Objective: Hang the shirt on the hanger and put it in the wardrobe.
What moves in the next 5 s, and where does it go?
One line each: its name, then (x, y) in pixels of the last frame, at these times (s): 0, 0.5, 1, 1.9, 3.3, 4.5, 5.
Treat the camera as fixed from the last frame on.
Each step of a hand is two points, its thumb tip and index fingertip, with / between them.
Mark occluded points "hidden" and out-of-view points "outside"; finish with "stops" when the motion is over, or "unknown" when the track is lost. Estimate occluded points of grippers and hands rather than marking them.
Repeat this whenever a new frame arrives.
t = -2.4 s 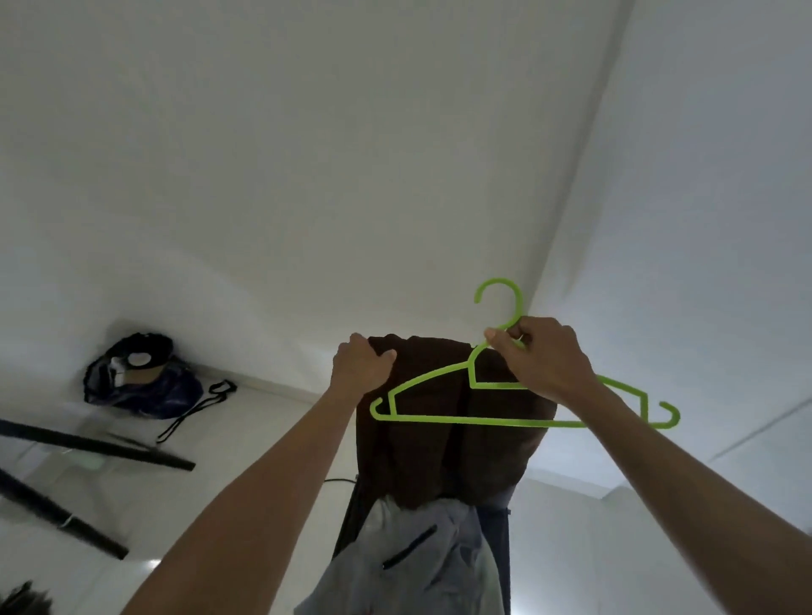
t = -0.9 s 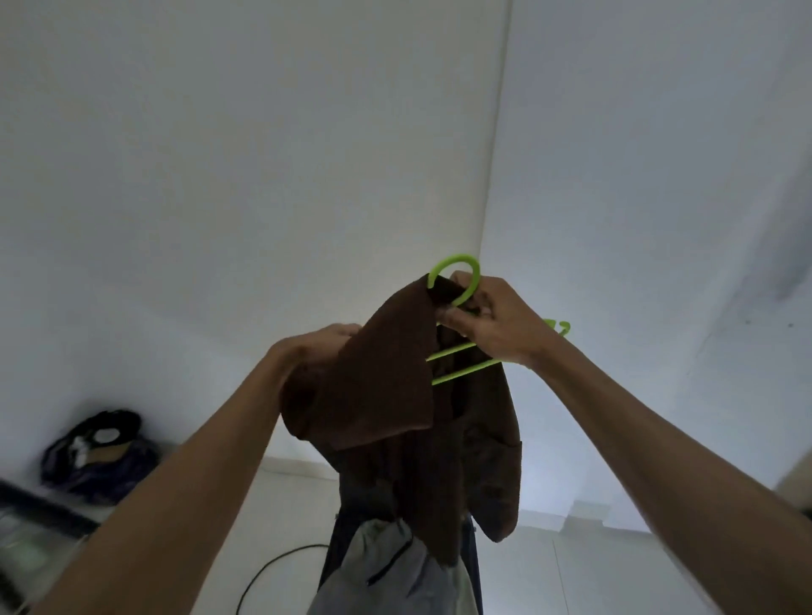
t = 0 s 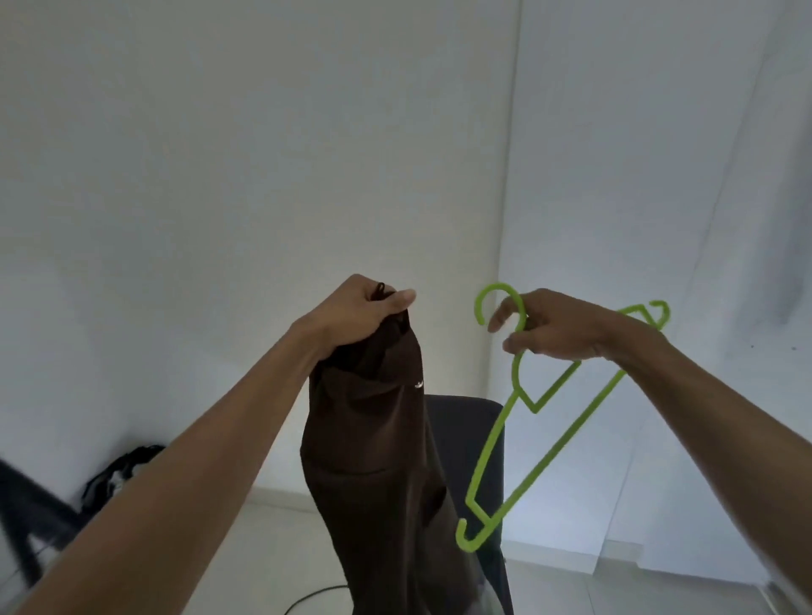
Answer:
green plastic hanger: (543, 387) (412, 372) (434, 377) (414, 341) (397, 320) (382, 273) (311, 285)
dark brown long-sleeved shirt: (378, 457) (368, 437) (417, 432) (365, 437) (313, 449) (331, 437) (348, 425)
left hand: (418, 290)/(383, 316) (371, 321)/(370, 308) (341, 294)/(353, 285) (385, 291)/(358, 289) (347, 290)/(341, 302) (376, 213)/(332, 266) (287, 253)/(290, 285)
right hand: (502, 345)/(489, 333) (385, 326)/(409, 338) (407, 331)/(433, 343) (396, 289)/(406, 296) (384, 251)/(393, 267) (406, 354)/(407, 366) (439, 285)/(437, 303)

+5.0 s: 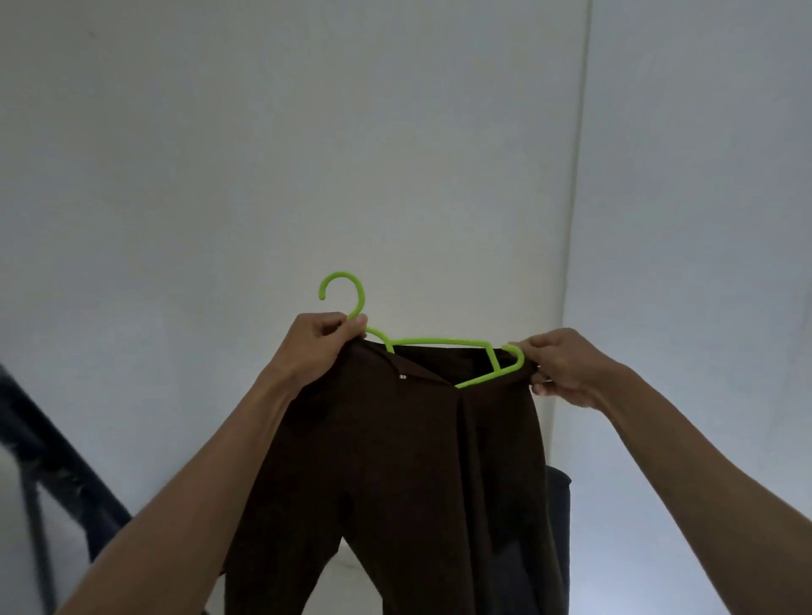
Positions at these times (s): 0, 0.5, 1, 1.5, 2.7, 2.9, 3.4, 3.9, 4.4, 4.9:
green plastic hanger: (384, 342) (432, 353) (420, 357) (417, 349) (504, 353) (503, 347) (493, 359) (501, 347) (466, 344) (474, 342)
dark brown long-sleeved shirt: (406, 482) (428, 486) (440, 490) (451, 482) (481, 486) (479, 481) (469, 488) (468, 482) (467, 485) (480, 485)
left hand: (365, 313)/(365, 342) (418, 319)/(390, 346) (405, 309)/(401, 334) (400, 302)/(399, 327) (439, 351)/(425, 344) (438, 341)/(423, 332) (440, 314)/(419, 345) (356, 296)/(335, 347) (418, 332)/(419, 335) (423, 319)/(427, 332)
right hand: (506, 347)/(505, 366) (454, 322)/(458, 345) (491, 345)/(485, 356) (512, 335)/(503, 347) (519, 240)/(503, 263) (516, 229)/(502, 253) (500, 241)/(488, 264) (507, 221)/(497, 248) (466, 224)/(455, 248) (476, 222)/(465, 245)

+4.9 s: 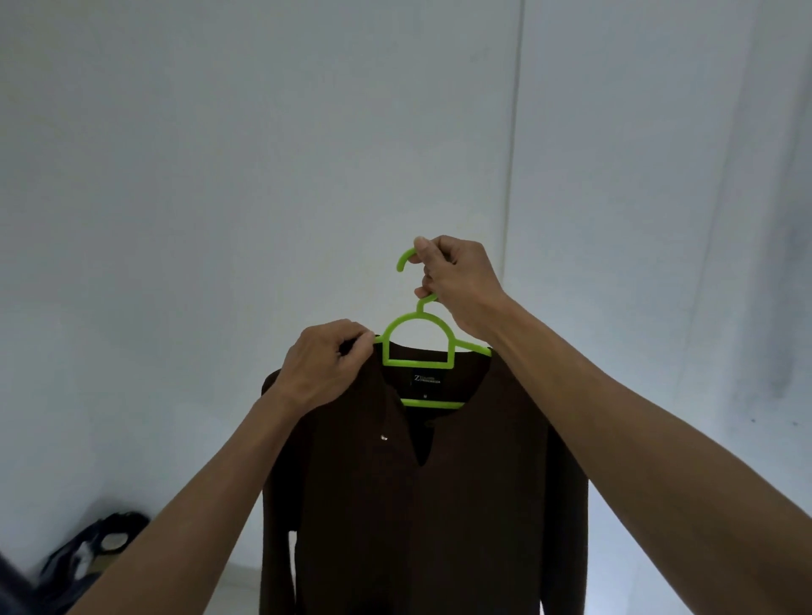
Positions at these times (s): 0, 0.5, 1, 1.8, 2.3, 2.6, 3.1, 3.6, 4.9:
green plastic hanger: (419, 355) (411, 344) (400, 346) (484, 356) (669, 386) outside outside outside outside
dark brown long-sleeved shirt: (425, 495) (409, 483) (387, 484) (456, 511) (629, 536) (781, 537) outside outside outside
left hand: (369, 333)/(373, 345) (355, 335)/(357, 351) (344, 335)/(349, 342) (423, 343)/(420, 357) (598, 357)/(599, 364) (741, 360)/(740, 367) outside outside outside
right hand: (420, 239)/(410, 261) (431, 250)/(418, 254) (456, 342)/(466, 365) (536, 365)/(547, 373) (738, 394)/(748, 412) outside outside outside outside

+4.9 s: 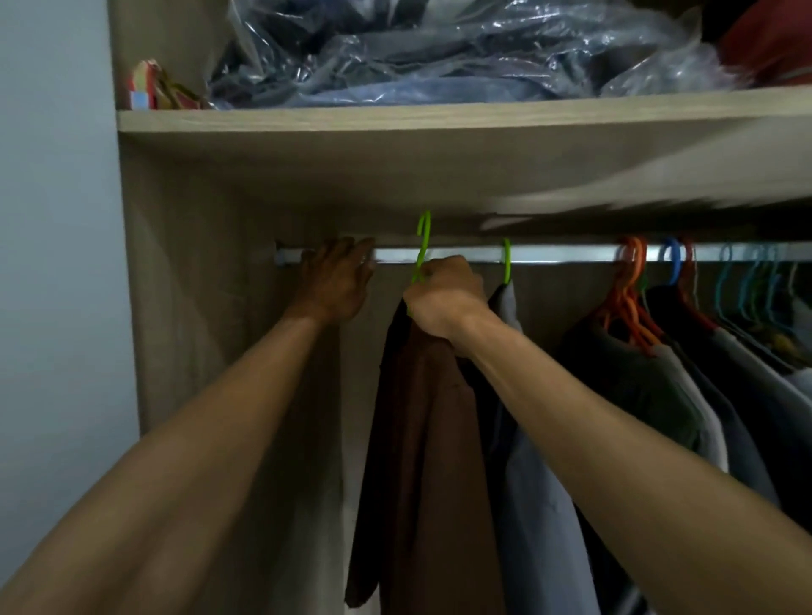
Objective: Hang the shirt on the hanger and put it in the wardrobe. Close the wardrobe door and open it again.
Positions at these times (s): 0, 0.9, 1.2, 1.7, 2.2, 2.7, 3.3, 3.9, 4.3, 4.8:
green plastic hanger: (420, 264) (420, 286) (415, 285) (411, 300) (411, 300) (411, 300) hidden hidden hidden hidden
dark brown long-sleeved shirt: (429, 469) (419, 482) (402, 515) (441, 531) (441, 531) (441, 531) hidden hidden hidden hidden
white wardrobe door: (61, 304) (61, 304) (61, 304) (61, 304) (61, 304) outside (354, 397) (441, 324) (582, 364) hidden
left hand: (373, 259)/(369, 241) (368, 268)/(368, 242) (361, 301)/(361, 260) (260, 547)/(224, 473) unknown
right hand: (413, 287)/(426, 275) (400, 329)/(411, 306) (408, 324)/(421, 299) (363, 474)/(341, 409) unknown

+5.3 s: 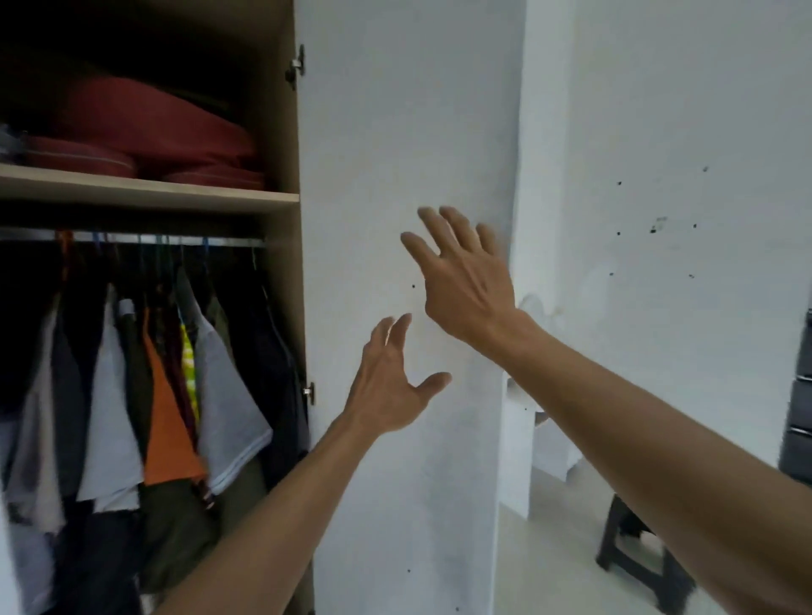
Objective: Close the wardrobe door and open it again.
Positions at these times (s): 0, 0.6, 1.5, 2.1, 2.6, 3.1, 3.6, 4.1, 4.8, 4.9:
mirrored wardrobe door: (406, 304) (411, 310) (203, 299) (192, 287) (196, 294) (171, 310) (171, 310) (171, 310) hidden hidden
white wardrobe door: hidden (368, 279) (368, 279) (368, 279) (368, 279) (368, 279) (383, 287) (397, 306) (496, 298) (503, 295)
left hand: (451, 368)/(404, 308) (503, 332)/(441, 256) (75, 301)/(36, 235) (52, 278)/(9, 222) (54, 278)/(11, 223) (249, 312)/(230, 279) (335, 334)/(326, 319) (370, 339)/(365, 330) (555, 362)/(521, 303) (574, 357)/(539, 303)
right hand: (446, 278)/(414, 231) (500, 208)/(479, 211) (130, 257)/(132, 199) (91, 243)/(105, 197) (91, 247)/(99, 203) (266, 258)/(267, 242) (327, 280)/(315, 259) (348, 280)/(361, 288) (521, 269)/(520, 232) (537, 268)/(536, 231)

